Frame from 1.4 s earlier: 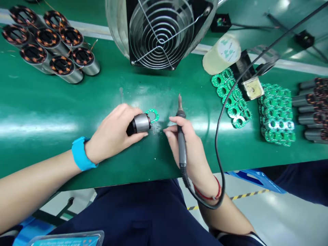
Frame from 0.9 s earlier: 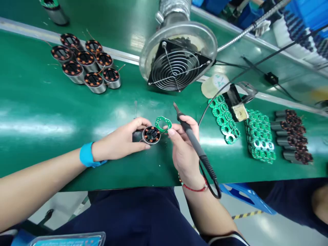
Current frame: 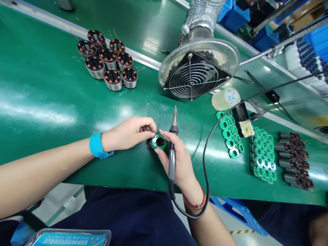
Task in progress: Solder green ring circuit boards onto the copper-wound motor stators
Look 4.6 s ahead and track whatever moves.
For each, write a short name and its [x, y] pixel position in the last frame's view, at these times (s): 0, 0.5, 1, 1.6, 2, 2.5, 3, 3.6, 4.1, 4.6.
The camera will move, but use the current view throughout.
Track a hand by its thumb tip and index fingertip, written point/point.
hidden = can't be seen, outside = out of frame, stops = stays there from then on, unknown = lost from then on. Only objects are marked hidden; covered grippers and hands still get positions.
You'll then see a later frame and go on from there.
soldering iron: [173, 152] [178, 159] [204, 170] [197, 160] [175, 149] [176, 148] [189, 161] [206, 171] [183, 154] [174, 153]
left hand: [155, 134]/[154, 136] [158, 134]/[155, 137] [152, 134]/[151, 138] [151, 134]/[151, 139] [152, 140]/[149, 139] [156, 134]/[155, 139] [154, 134]/[154, 138] [153, 135]/[153, 141] [153, 135]/[152, 142] [151, 135]/[149, 143]
right hand: [157, 148]/[159, 131] [165, 147]/[161, 136] [199, 168]/[186, 153] [184, 155]/[189, 140] [159, 148]/[165, 129] [158, 147]/[168, 130] [176, 154]/[177, 138] [193, 166]/[182, 156] [170, 150]/[174, 134] [161, 147]/[162, 130]

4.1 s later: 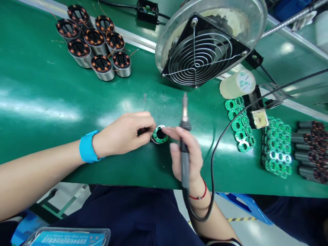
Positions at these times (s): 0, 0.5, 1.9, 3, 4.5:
soldering iron: [184, 152] [175, 150] [204, 172] [175, 159] [208, 184]
right hand: [170, 147]/[173, 128] [160, 143]/[159, 124] [192, 164]/[191, 145] [161, 146]/[156, 134] [192, 174]/[179, 159]

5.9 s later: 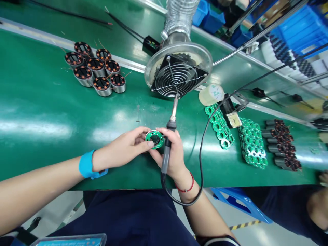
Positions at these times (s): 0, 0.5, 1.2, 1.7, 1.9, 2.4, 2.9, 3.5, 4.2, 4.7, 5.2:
copper-wound motor stator: [153, 139] [153, 131] [149, 149] [150, 137] [151, 139] [150, 141] [147, 139] [149, 143] [136, 30] [123, 24] [123, 24]
green ring circuit board: [155, 139] [155, 140] [151, 150] [153, 147] [154, 145] [150, 142] [151, 145] [151, 147] [134, 24] [120, 17] [120, 17]
soldering iron: [168, 143] [170, 150] [177, 149] [176, 143] [176, 146] [173, 147] [179, 145] [172, 146] [268, 145] [248, 116] [248, 116]
strip of green ring boards: [219, 126] [219, 126] [219, 126] [219, 126] [219, 126] [219, 126] [219, 126] [219, 126] [219, 126] [219, 126] [208, 130]
left hand: [155, 140]/[154, 138] [147, 138]/[153, 126] [153, 146]/[157, 143] [142, 140]/[152, 127] [153, 142]/[153, 131] [156, 146]/[157, 138] [149, 147]/[152, 135] [149, 146]/[151, 134] [131, 26]/[120, 36] unknown
right hand: [148, 146]/[158, 130] [165, 141]/[165, 135] [164, 146]/[173, 131] [160, 138]/[166, 128] [162, 142]/[171, 128] [151, 149]/[165, 128] [162, 140]/[168, 129] [163, 143]/[166, 127] [298, 128]/[282, 132] [216, 117]/[223, 110] [215, 124]/[210, 121]

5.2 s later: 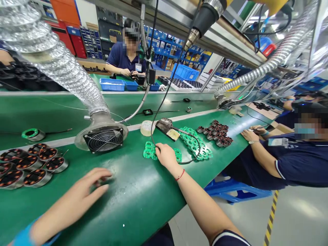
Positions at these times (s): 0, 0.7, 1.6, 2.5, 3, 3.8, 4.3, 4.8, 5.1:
strip of green ring boards: [160, 152] [160, 156] [152, 157] [144, 167] [122, 169] hidden hidden [94, 219] [86, 244]
short stack of green ring boards: hidden hidden hidden hidden hidden hidden hidden [102, 188] [115, 159]
left hand: [98, 186]/[106, 178] [152, 164]/[150, 158] [148, 173]/[146, 163] [135, 172]/[137, 170] [129, 164]/[132, 170] unknown
right hand: [156, 148]/[154, 147] [173, 159]/[170, 155] [158, 145]/[159, 146] [148, 169]/[148, 164] [126, 182]/[126, 183] unknown

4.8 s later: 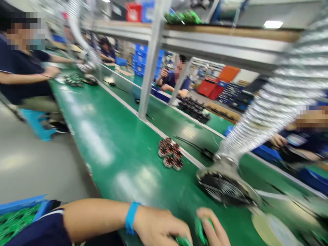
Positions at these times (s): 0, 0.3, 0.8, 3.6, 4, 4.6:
strip of green ring boards: [180, 241] outside outside hidden hidden hidden
short stack of green ring boards: [203, 230] [209, 209] [204, 202] stops
stack of green ring board panels: [16, 224] hidden hidden outside outside outside
left hand: outside outside outside/[197, 215] outside outside outside
right hand: [188, 203]/[189, 197] [202, 200]/[210, 202] [193, 236]/[188, 239] unknown

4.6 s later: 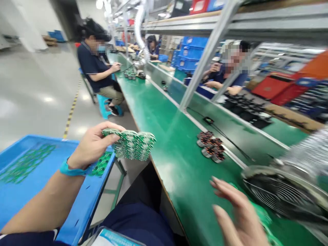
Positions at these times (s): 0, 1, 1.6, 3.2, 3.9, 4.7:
stack of green ring board panels: [131, 144] [218, 178] [214, 173] [198, 174] [236, 197] [223, 188]
left hand: [120, 133]/[116, 129] [210, 149]/[214, 160] [215, 148]/[211, 152] [140, 145]/[138, 133] [216, 185]/[232, 186] [224, 183]/[244, 173]
right hand: [219, 209]/[216, 187] [230, 194]/[245, 185] [237, 186]/[245, 174] [229, 181]/[216, 181] [230, 192]/[230, 179] [217, 187]/[212, 181]

